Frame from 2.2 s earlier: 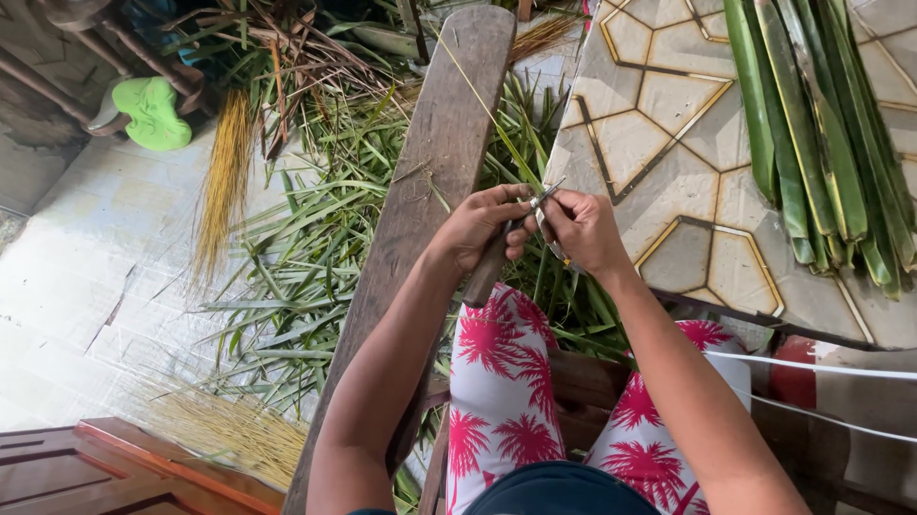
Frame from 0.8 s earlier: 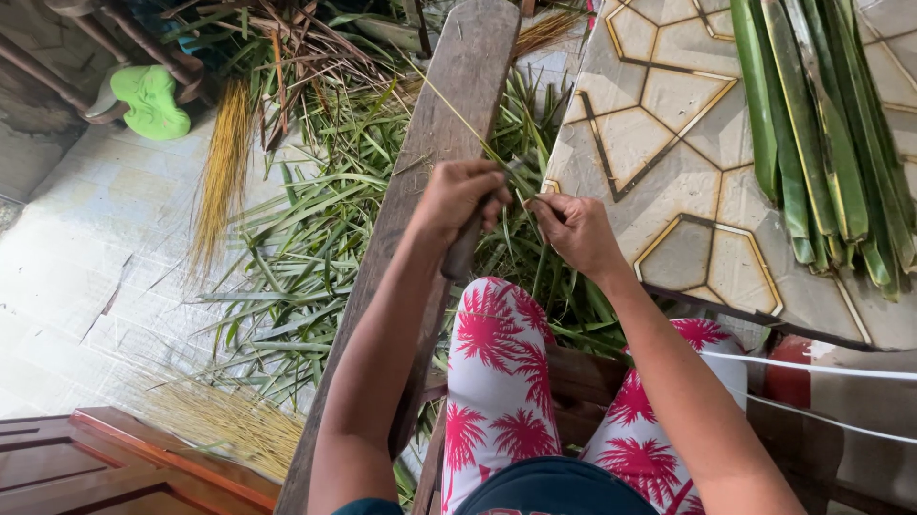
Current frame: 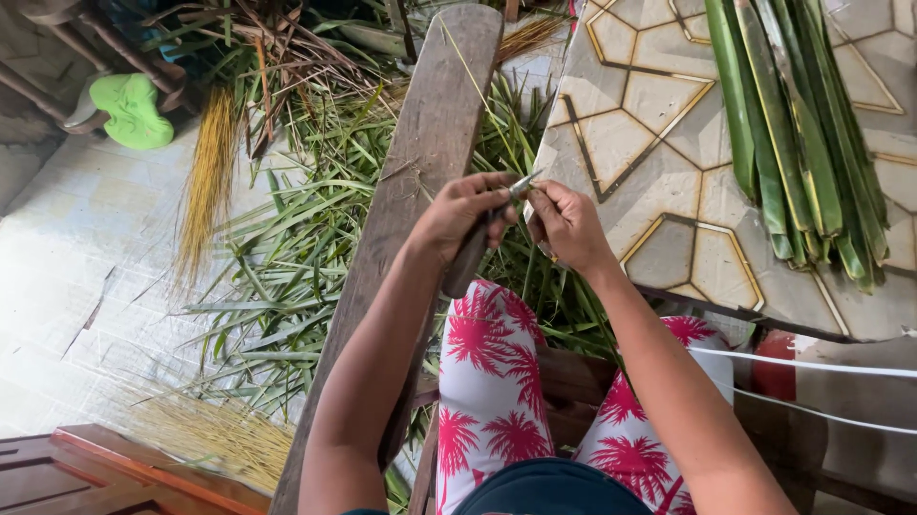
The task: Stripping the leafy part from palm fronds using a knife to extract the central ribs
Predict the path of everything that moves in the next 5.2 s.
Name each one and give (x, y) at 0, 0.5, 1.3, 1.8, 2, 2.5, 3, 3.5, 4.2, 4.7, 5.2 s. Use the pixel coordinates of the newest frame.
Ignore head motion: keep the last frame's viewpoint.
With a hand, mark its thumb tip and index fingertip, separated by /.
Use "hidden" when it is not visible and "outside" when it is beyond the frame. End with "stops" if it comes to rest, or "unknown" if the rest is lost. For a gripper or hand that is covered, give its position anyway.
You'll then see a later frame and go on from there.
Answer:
knife with dark wooden handle: (484, 232) (491, 241) (491, 237) (468, 219) (420, 190) (482, 239) (460, 212) (453, 214) (474, 232) (428, 201) (480, 236)
thin palm leaf rib: (484, 106) (487, 120) (477, 119) (470, 128) (455, 131) (475, 114) (461, 131) (464, 120) (460, 126) (439, 137) (467, 120)
left hand: (503, 193)/(509, 178) (521, 207)/(528, 190) (520, 203)/(525, 192) (485, 178)/(490, 169) (420, 145)/(423, 132) (513, 204)/(521, 189) (479, 175)/(484, 163) (466, 170)/(475, 152) (500, 194)/(507, 186) (435, 159)/(439, 149) (504, 195)/(509, 184)
right hand: (531, 189)/(518, 209) (536, 200)/(532, 216) (537, 202)/(528, 225) (530, 204)/(526, 227) (530, 209)/(527, 231) (533, 197)/(529, 218) (530, 204)/(525, 225) (526, 203)/(520, 221) (521, 209)/(513, 216) (517, 214)/(509, 220) (522, 205)/(515, 210)

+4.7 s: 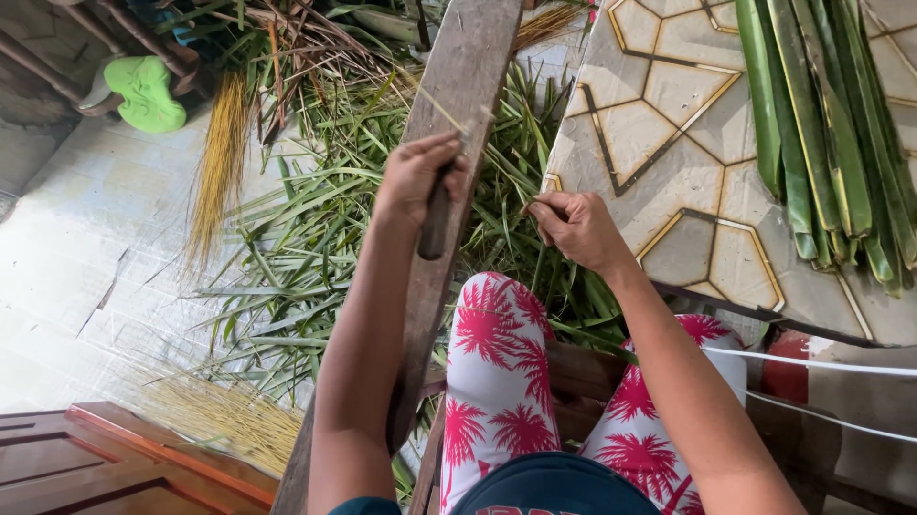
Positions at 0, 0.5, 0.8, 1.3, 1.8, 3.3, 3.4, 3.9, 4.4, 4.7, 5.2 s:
knife with dark wooden handle: (443, 190) (495, 227) (495, 224) (439, 190) (493, 225) (498, 223) (496, 223) (488, 217) (462, 201) (440, 184) (447, 199)
thin palm leaf rib: (456, 124) (485, 107) (475, 120) (453, 128) (489, 108) (484, 105) (484, 105) (476, 104) (453, 111) (444, 120) (467, 100)
left hand: (451, 147)/(455, 136) (521, 185)/(526, 175) (517, 184)/(520, 176) (441, 142)/(442, 131) (517, 183)/(523, 173) (522, 180)/(526, 175) (522, 180)/(526, 175) (512, 174)/(516, 168) (478, 155)/(481, 148) (450, 140)/(455, 133) (466, 154)/(471, 142)

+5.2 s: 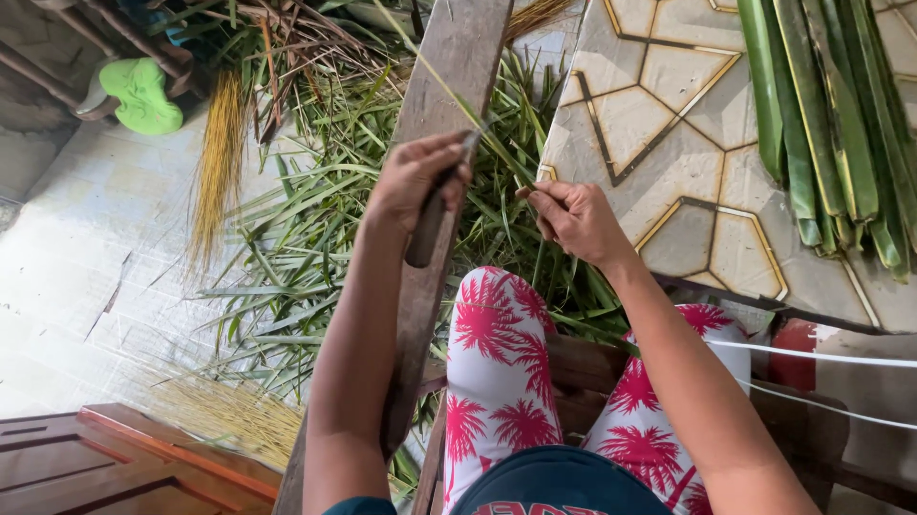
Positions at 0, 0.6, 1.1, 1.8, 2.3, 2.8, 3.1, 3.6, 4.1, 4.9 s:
knife with dark wooden handle: (437, 197) (474, 224) (414, 194) (479, 222) (484, 224) (472, 218) (435, 193) (443, 201) (473, 225) (445, 196)
thin palm leaf rib: (453, 96) (448, 102) (427, 121) (460, 92) (465, 99) (452, 103) (430, 114) (443, 96) (440, 98) (429, 104)
left hand: (454, 151)/(459, 138) (507, 189)/(513, 181) (426, 145)/(431, 136) (509, 185)/(516, 172) (507, 181)/(513, 172) (486, 171)/(489, 163) (436, 148)/(439, 138) (457, 161)/(461, 148) (505, 188)/(511, 179) (456, 157)/(460, 146)
right hand: (530, 197)/(517, 196) (528, 200)/(516, 195) (522, 208)/(511, 206) (531, 189)/(521, 201) (526, 191)/(518, 186) (522, 197)/(518, 189) (515, 208)/(512, 200) (523, 205)/(519, 192) (522, 202)/(516, 191) (517, 207)/(512, 195)

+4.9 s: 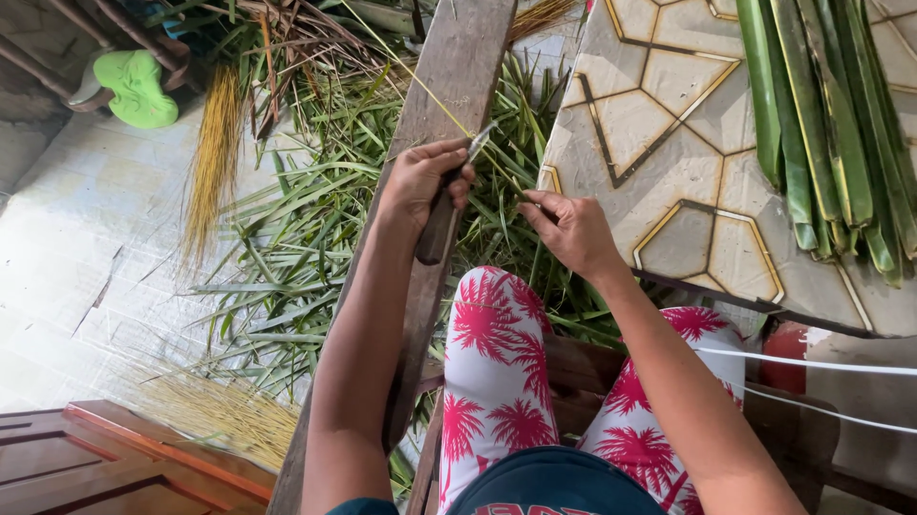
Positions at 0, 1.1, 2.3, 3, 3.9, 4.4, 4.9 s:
knife with dark wooden handle: (449, 193) (466, 215) (456, 208) (483, 220) (420, 178) (477, 221) (453, 197)
thin palm leaf rib: (436, 100) (449, 98) (444, 100) (465, 97) (433, 115) (465, 100) (447, 102)
left hand: (461, 154)/(465, 143) (493, 175)/(500, 165) (479, 164)/(486, 154) (514, 183)/(521, 175) (417, 129)/(421, 116) (506, 182)/(514, 171) (460, 147)/(465, 132)
right hand: (521, 206)/(516, 194) (528, 203)/(522, 192) (531, 203)/(522, 202) (538, 195)/(524, 209) (531, 204)/(523, 216) (537, 194)/(533, 222) (535, 196)/(531, 223)

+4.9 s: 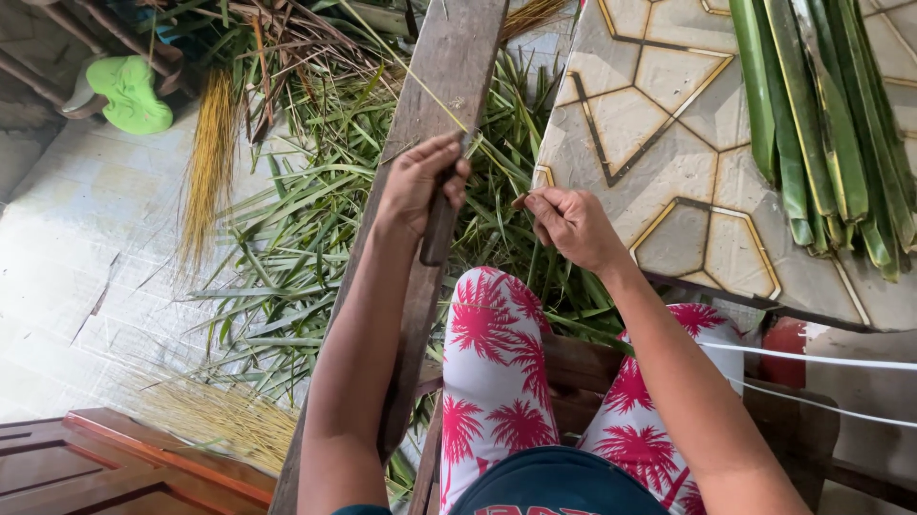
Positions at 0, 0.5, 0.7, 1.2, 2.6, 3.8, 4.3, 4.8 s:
knife with dark wooden handle: (446, 197) (472, 218) (478, 224) (447, 188) (499, 232) (492, 226) (486, 225) (465, 210)
thin palm leaf rib: (437, 102) (459, 93) (455, 92) (422, 99) (473, 89) (448, 92) (443, 90) (431, 91)
left hand: (451, 147)/(456, 132) (496, 173)/(505, 163) (506, 179)/(514, 171) (446, 146)/(450, 136) (521, 194)/(529, 181) (518, 191)/(518, 183) (514, 187)/(517, 182) (487, 168)/(489, 161)
right hand: (527, 195)/(523, 222) (532, 192)/(523, 214) (530, 192)/(525, 218) (526, 203)/(518, 211) (540, 193)/(529, 198) (534, 194)/(525, 204) (532, 197)/(522, 199) (528, 202)/(517, 199)

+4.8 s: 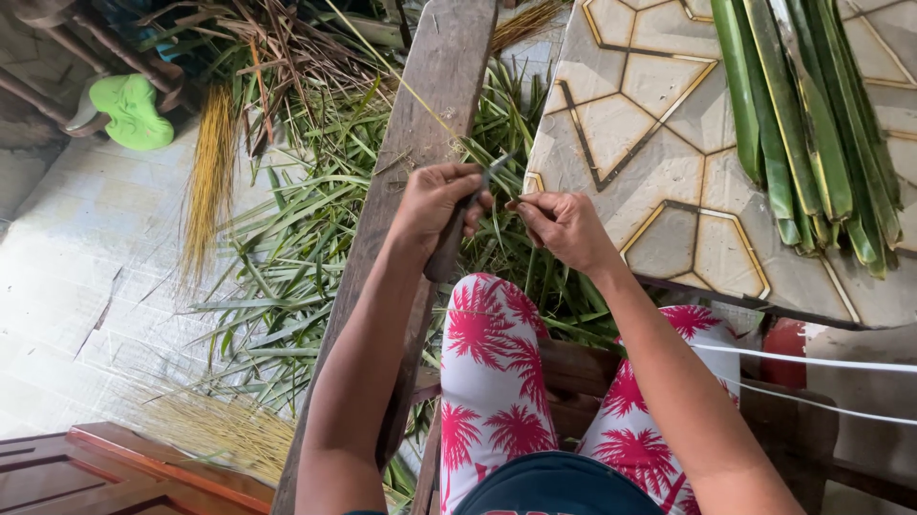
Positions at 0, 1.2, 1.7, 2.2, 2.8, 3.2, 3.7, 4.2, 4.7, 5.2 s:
knife with dark wooden handle: (458, 217) (483, 237) (483, 234) (481, 232) (432, 177) (489, 226) (496, 228) (500, 230) (498, 230) (488, 228)
thin palm leaf rib: (421, 103) (444, 94) (437, 99) (427, 102) (430, 94) (442, 53) (438, 42) (443, 40) (448, 58) (424, 95)
left hand: (478, 176)/(481, 169) (511, 203)/(513, 189) (507, 199)/(509, 188) (500, 195)/(504, 189) (434, 133)/(437, 123) (514, 189)/(520, 178) (514, 196)/(523, 181) (516, 199)/(527, 182) (515, 201)/(524, 184) (509, 200)/(513, 193)
right hand: (519, 208)/(509, 206) (525, 203)/(520, 207) (517, 198)/(515, 194) (515, 205)/(513, 194) (521, 208)/(516, 199) (528, 196)/(525, 187) (538, 192)/(528, 199) (539, 193)/(530, 197) (537, 194)/(530, 202) (534, 203)/(523, 204)

